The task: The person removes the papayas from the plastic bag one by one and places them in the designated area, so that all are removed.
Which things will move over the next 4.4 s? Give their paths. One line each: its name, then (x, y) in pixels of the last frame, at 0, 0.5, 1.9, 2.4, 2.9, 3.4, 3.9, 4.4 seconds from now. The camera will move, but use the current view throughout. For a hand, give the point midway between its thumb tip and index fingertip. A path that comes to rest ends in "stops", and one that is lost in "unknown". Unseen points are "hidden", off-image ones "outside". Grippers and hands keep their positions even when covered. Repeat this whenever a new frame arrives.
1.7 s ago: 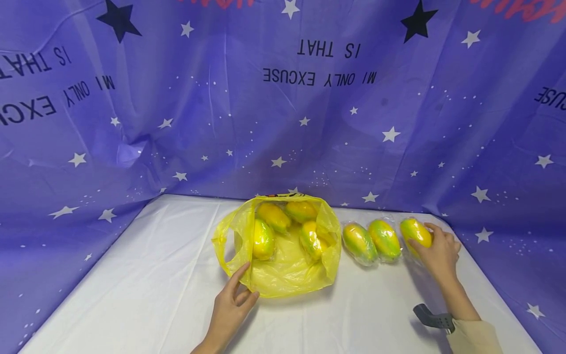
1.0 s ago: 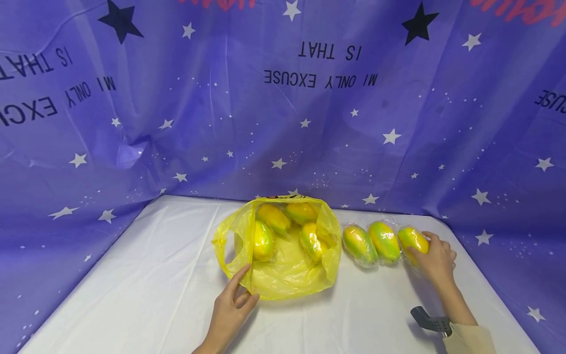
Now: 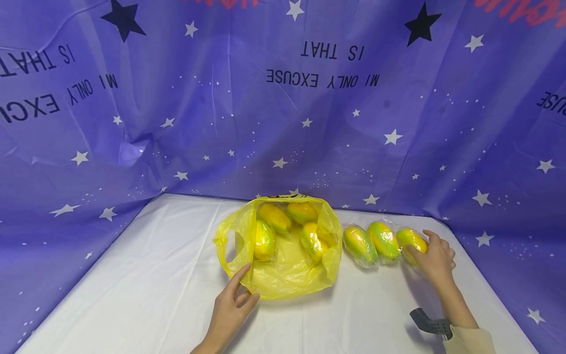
right hand: (418, 240) (410, 231) (319, 234) (292, 233) (271, 233) (260, 235) (260, 241) (263, 240)

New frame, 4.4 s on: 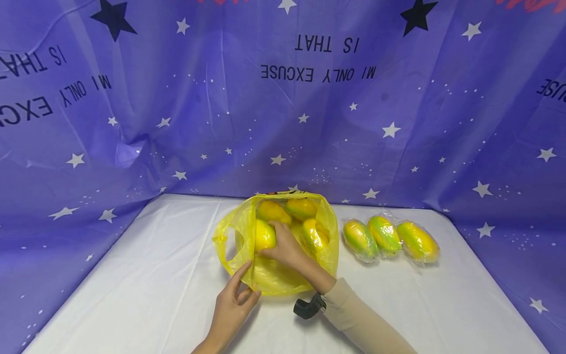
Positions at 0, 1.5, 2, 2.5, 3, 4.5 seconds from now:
wrapped yellow-green papaya: (264, 235) (283, 236) (292, 235) (303, 238) (316, 239) (364, 251)
right hand: (262, 238) (288, 240) (298, 240) (308, 244) (322, 245) (371, 257)

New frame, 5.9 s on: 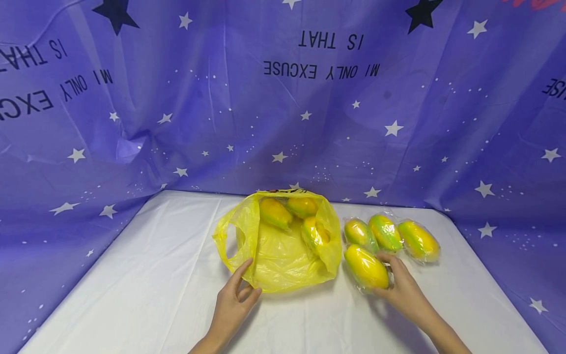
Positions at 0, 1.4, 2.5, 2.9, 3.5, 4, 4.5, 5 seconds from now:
right hand: (375, 273) (366, 274) (360, 249) (337, 236) (312, 226) (311, 230) stops

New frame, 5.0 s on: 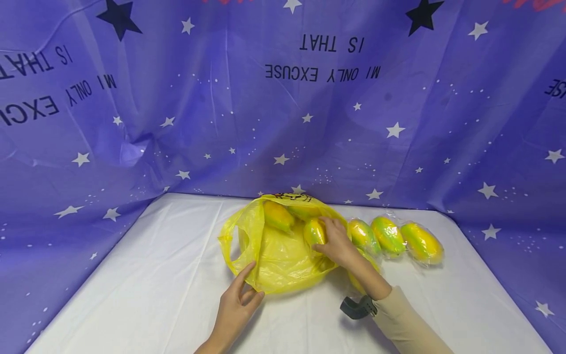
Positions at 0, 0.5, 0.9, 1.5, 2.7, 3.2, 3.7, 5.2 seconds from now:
wrapped yellow-green papaya: (316, 236) (315, 236) (315, 236) (313, 235) (329, 242) (341, 248) (349, 249) (384, 251)
right hand: (315, 233) (313, 234) (314, 234) (313, 234) (330, 242) (344, 250) (353, 249) (389, 250)

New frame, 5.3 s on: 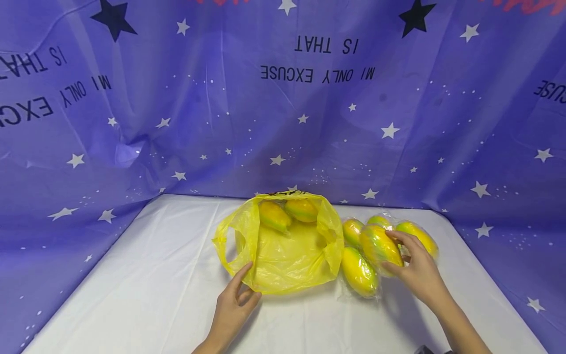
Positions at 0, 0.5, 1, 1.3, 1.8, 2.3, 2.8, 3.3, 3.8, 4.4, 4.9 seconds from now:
wrapped yellow-green papaya: (381, 250) (385, 253) (389, 258) (391, 264) (393, 272) stops
right hand: (385, 248) (391, 249) (394, 254) (395, 259) (397, 266) (397, 269) (389, 260) (371, 251) (340, 236) (313, 220) (294, 217)

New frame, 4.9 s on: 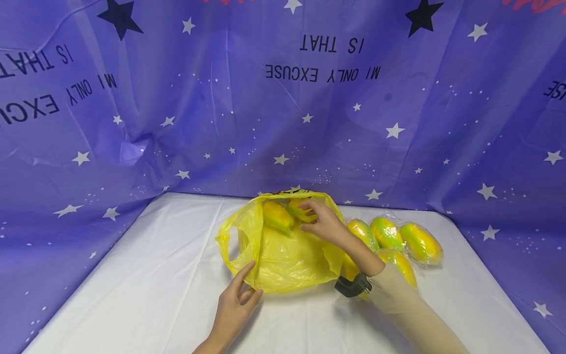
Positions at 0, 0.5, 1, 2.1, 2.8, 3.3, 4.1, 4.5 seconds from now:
wrapped yellow-green papaya: (279, 216) (279, 216) (277, 215) (276, 217) (276, 226) (281, 229) (292, 225) (294, 229)
right hand: (297, 217) (282, 215) (277, 214) (277, 219) (276, 225) (283, 227) (297, 226) (299, 229)

